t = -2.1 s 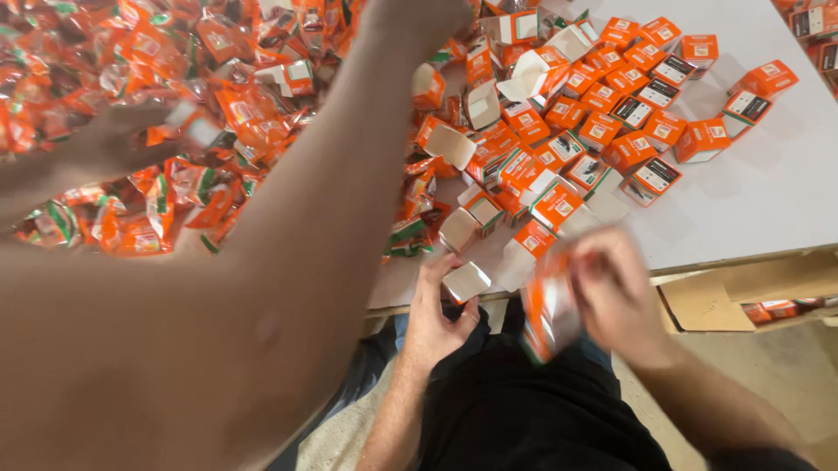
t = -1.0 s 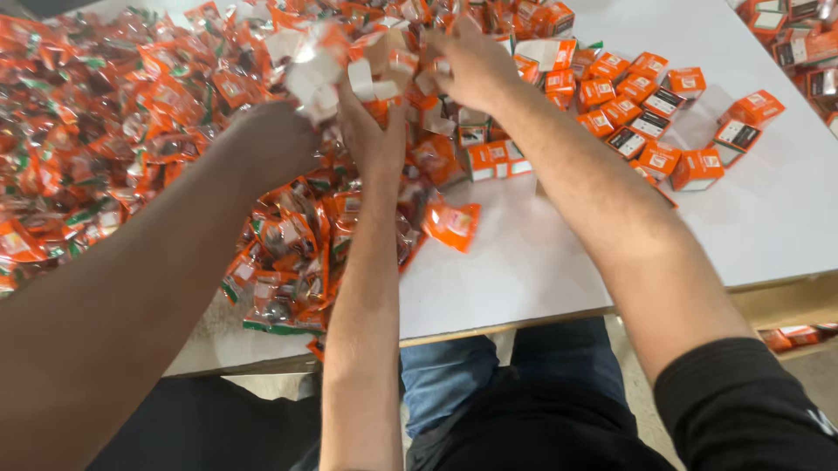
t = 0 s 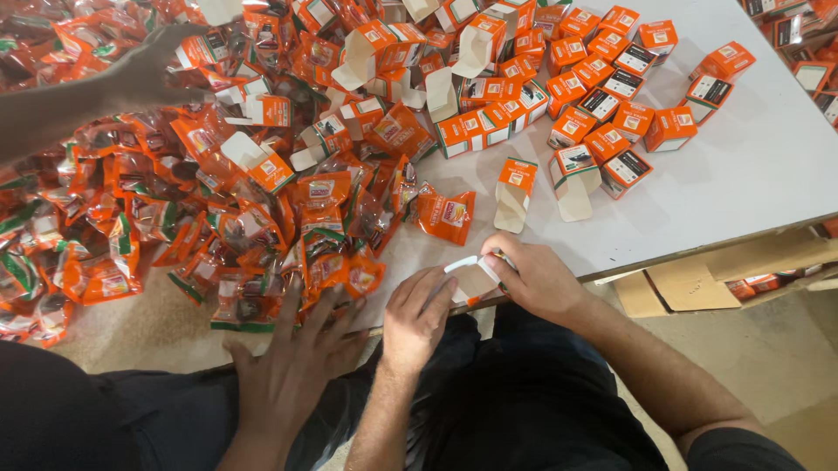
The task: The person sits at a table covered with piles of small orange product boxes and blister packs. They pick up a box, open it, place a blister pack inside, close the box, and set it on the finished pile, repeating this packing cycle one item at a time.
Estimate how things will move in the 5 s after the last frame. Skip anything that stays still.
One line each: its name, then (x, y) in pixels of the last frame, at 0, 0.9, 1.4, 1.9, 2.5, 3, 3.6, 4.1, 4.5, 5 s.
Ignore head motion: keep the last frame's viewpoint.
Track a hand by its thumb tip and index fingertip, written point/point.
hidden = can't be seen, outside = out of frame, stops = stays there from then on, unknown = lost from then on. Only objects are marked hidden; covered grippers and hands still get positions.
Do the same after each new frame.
small orange product box: (471, 280) (469, 267) (468, 267) (473, 266) (478, 280) (477, 275) (479, 277) (690, 177) (680, 154) (680, 154)
orange plastic blister pack: (520, 277) (475, 266) (477, 261) hidden hidden hidden hidden hidden hidden hidden
small orange product box: (515, 192) (515, 192) (515, 192) (515, 192) (515, 192) (515, 192) (515, 192) (515, 192) (515, 192) (488, 236)
orange plastic blister pack: (444, 215) (444, 215) (444, 215) (444, 215) (444, 215) (444, 215) (444, 215) (463, 216) (515, 272) (511, 279)
left hand: (452, 300)/(456, 277) (483, 297)/(465, 260) (477, 299)/(466, 272) (480, 295)/(473, 274) (477, 301)/(451, 284) (479, 301)/(472, 282) (472, 307)/(470, 297) (428, 238)/(447, 201) (479, 281)/(483, 265) (513, 209)/(524, 202)
right hand: (488, 261)/(490, 255) (486, 275)/(477, 262) (481, 296)/(474, 275) (492, 292)/(478, 266) (489, 297)/(474, 277) (484, 296)/(476, 278) (492, 299)/(473, 284) (681, 195)/(689, 176) (477, 316)/(475, 266) (591, 227)/(580, 217)

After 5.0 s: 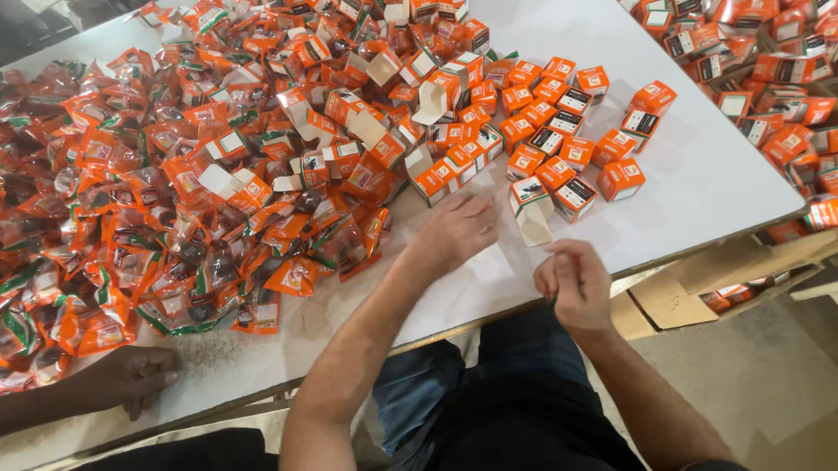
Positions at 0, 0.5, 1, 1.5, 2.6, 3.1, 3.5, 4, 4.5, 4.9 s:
small orange product box: (455, 264) (434, 305) (440, 299) (438, 307) (446, 287) (446, 287) (442, 287) (449, 289) (452, 296) (446, 296)
orange plastic blister pack: (466, 299) (468, 303) (458, 307) (447, 311) (448, 294) (448, 297) (449, 289) hidden hidden hidden
left hand: (481, 238)/(489, 230) (431, 307)/(426, 297) (452, 316)/(427, 315) (460, 320)/(435, 280) (453, 316)/(442, 302) (455, 308)/(437, 287) (456, 311)/(447, 295) (455, 316)/(447, 299) (457, 318)/(431, 295) (450, 320)/(445, 307)
right hand: (551, 250)/(541, 240) (444, 311)/(452, 273) (460, 281)/(453, 269) (444, 296)/(431, 280) (455, 289)/(456, 252) (449, 284)/(458, 250) (462, 296)/(458, 272) (466, 298)/(449, 281) (462, 313)/(447, 291) (460, 322)/(446, 301)

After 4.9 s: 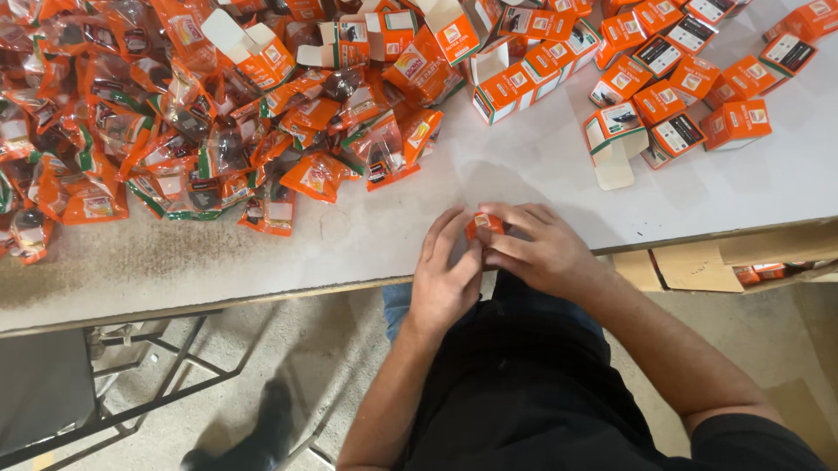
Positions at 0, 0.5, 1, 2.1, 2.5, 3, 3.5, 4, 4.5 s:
small orange product box: (484, 229) (686, 150) stops
small orange product box: (615, 132) (624, 132) (424, 231) (469, 221) (485, 240) (481, 231) (482, 216) (485, 212) (478, 210)
orange plastic blister pack: (420, 135) (420, 135) (411, 155) (508, 241) (527, 225) (523, 222) (508, 223) (487, 220) (478, 214)
left hand: (481, 254)/(480, 240) (587, 165)/(636, 137) (442, 254)/(418, 217) (493, 244)/(470, 213) (474, 275)/(478, 246) (485, 260)/(468, 230) (489, 248)/(473, 194) (491, 243)/(477, 207) (489, 244)/(463, 211)
right hand: (491, 259)/(483, 233) (687, 171)/(699, 152) (415, 174)/(402, 134) (482, 243)/(493, 217) (504, 216)/(501, 203) (506, 221)/(516, 202) (513, 249)/(520, 217) (506, 239)/(485, 213) (491, 233)/(486, 212)

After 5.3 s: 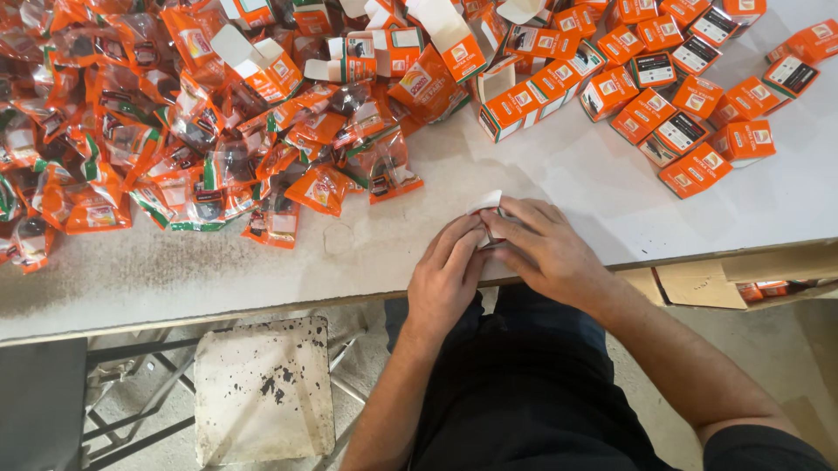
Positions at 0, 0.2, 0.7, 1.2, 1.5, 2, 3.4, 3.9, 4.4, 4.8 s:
small orange product box: (487, 225) (493, 238) (491, 251) (561, 153) (577, 101) stops
small orange product box: (458, 51) (458, 51) (458, 51) (458, 51) (458, 51) (472, 21) (493, 227) (487, 224) (497, 230) (498, 223)
orange plastic blister pack: (385, 167) (385, 167) (385, 167) (385, 167) (474, 213) hidden (530, 223) (493, 222) (497, 239) (501, 230)
left hand: (484, 253)/(482, 231) (489, 263)/(487, 245) (492, 272)/(473, 243) (419, 227)/(427, 192) (461, 214)/(466, 189) (481, 56)/(488, 36) (490, 258)/(472, 226) (490, 265)/(483, 213) (496, 263)/(479, 224) (493, 258)/(494, 228)
right hand: (502, 252)/(491, 217) (502, 242)/(504, 216) (498, 263)/(494, 244) (559, 204)/(558, 177) (495, 238)/(499, 192) (482, 238)/(469, 212) (516, 249)/(527, 209) (521, 266)/(499, 243) (502, 231)/(503, 223) (517, 231)/(514, 208)

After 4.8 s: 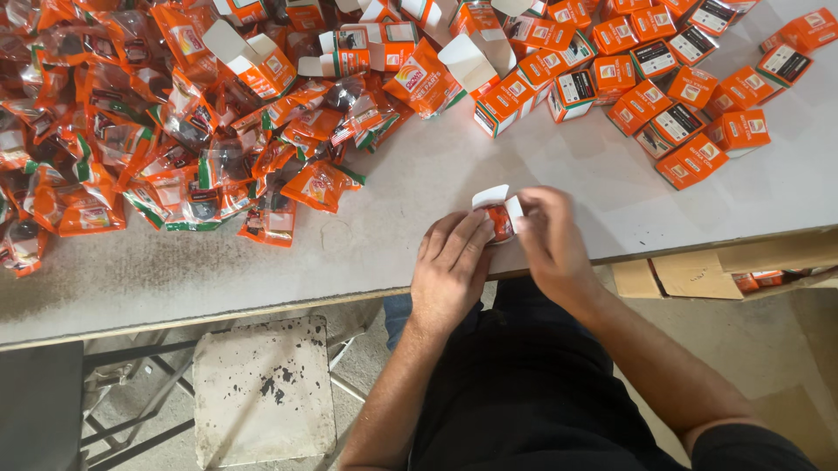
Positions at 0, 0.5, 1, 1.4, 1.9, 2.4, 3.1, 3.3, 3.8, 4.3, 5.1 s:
small orange product box: (495, 217) (493, 235) (490, 242) (495, 238) (611, 116) stops
small orange product box: (470, 65) (470, 65) (470, 65) (470, 65) (470, 65) (470, 65) (464, 252) (479, 234) (489, 220) (485, 210) (482, 215)
orange plastic blister pack: (319, 184) (319, 184) (319, 184) (319, 184) (456, 238) (484, 219) (524, 246) (519, 219) (528, 227) (486, 220) (484, 219)
left hand: (490, 252)/(490, 221) (494, 261)/(487, 238) (496, 263)/(473, 239) (471, 268)/(477, 256) (415, 245)/(431, 224) (450, 111)/(463, 87) (442, 273)/(460, 259) (450, 263)/(469, 236) (491, 244)/(472, 216) (487, 246)/(475, 204) (489, 244)/(465, 214)
right hand: (513, 225)/(510, 202) (505, 239)/(503, 210) (500, 254)/(488, 239) (506, 270)/(486, 242) (490, 252)/(482, 191) (473, 246)/(467, 210) (491, 248)/(499, 230) (491, 219)/(498, 204) (521, 249)/(533, 205) (509, 250)/(479, 229) (495, 240)/(489, 211)

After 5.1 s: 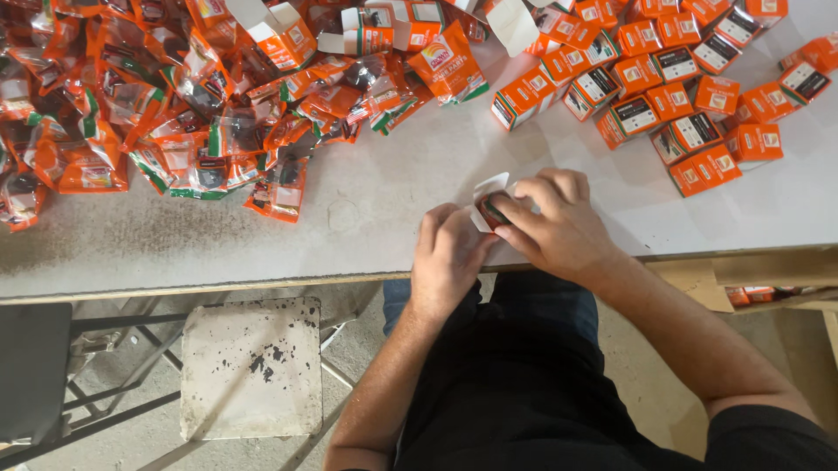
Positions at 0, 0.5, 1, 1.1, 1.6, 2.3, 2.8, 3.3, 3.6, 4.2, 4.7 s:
small orange product box: (491, 207) (499, 208) (498, 209) (503, 215) (504, 226) (592, 130) stops
small orange product box: (509, 24) (509, 24) (509, 24) (509, 24) (509, 24) (509, 24) (509, 24) (505, 18) (462, 205) (495, 238) (492, 232)
orange plastic blister pack: (448, 65) (448, 65) (448, 65) (448, 65) (448, 65) (448, 63) (464, 175) (486, 212) (537, 241) (530, 219) (531, 210)
left hand: (495, 236)/(474, 204) (495, 238)/(493, 213) (493, 241)/(495, 216) (495, 246)/(497, 225) (497, 247)/(480, 220) (441, 133)/(470, 94) (435, 130)/(456, 114) (488, 56)/(497, 31) (477, 221)/(467, 201) (477, 264)/(478, 236) (488, 261)/(476, 233)
right hand: (501, 233)/(498, 203) (512, 236)/(520, 199) (510, 234)/(501, 206) (511, 233)/(506, 209) (507, 245)/(501, 218) (577, 196)/(584, 162) (458, 203)/(473, 150) (498, 220)/(481, 202) (511, 225)/(515, 219) (503, 220)/(517, 198) (514, 209)/(525, 189)

